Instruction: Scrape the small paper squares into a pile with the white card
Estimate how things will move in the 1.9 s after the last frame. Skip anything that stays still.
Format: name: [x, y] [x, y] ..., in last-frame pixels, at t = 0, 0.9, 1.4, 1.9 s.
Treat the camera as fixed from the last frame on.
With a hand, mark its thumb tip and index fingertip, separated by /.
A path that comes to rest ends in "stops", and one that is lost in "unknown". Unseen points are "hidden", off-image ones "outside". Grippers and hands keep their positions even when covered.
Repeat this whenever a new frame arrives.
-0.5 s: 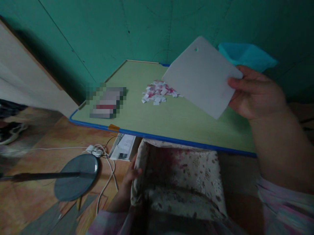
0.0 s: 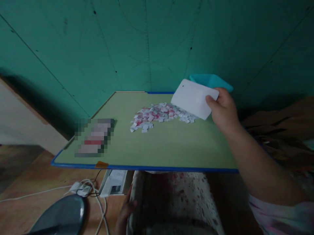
white plastic card: [194, 99] [185, 109] [185, 112] [183, 113]
stained white rectangular bin: [174, 206] [175, 199] [173, 197] [174, 192]
right hand: [206, 97]/[207, 92] [193, 106]/[193, 103] [195, 106]/[194, 103] [191, 108]/[190, 105]

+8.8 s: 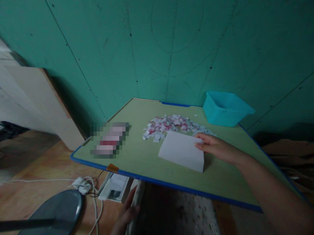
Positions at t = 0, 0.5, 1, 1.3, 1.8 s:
white plastic card: [182, 151] [183, 148] [186, 156] [184, 149] [192, 143]
stained white rectangular bin: [174, 212] [171, 206] [167, 208] [166, 211] [169, 211]
left hand: [135, 201]/[138, 187] [135, 191]/[138, 180] [131, 197]/[133, 187] [131, 196]/[133, 185] [133, 196]/[135, 185]
right hand: [194, 144]/[193, 144] [195, 142]/[194, 142] [197, 147]/[193, 144] [194, 141]/[191, 138] [204, 135]/[200, 133]

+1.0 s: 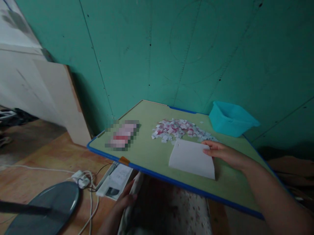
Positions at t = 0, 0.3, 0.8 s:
white plastic card: [192, 159] [190, 152] [198, 148]
right hand: [203, 151]/[199, 148] [201, 146]/[197, 143] [210, 141]/[206, 139]

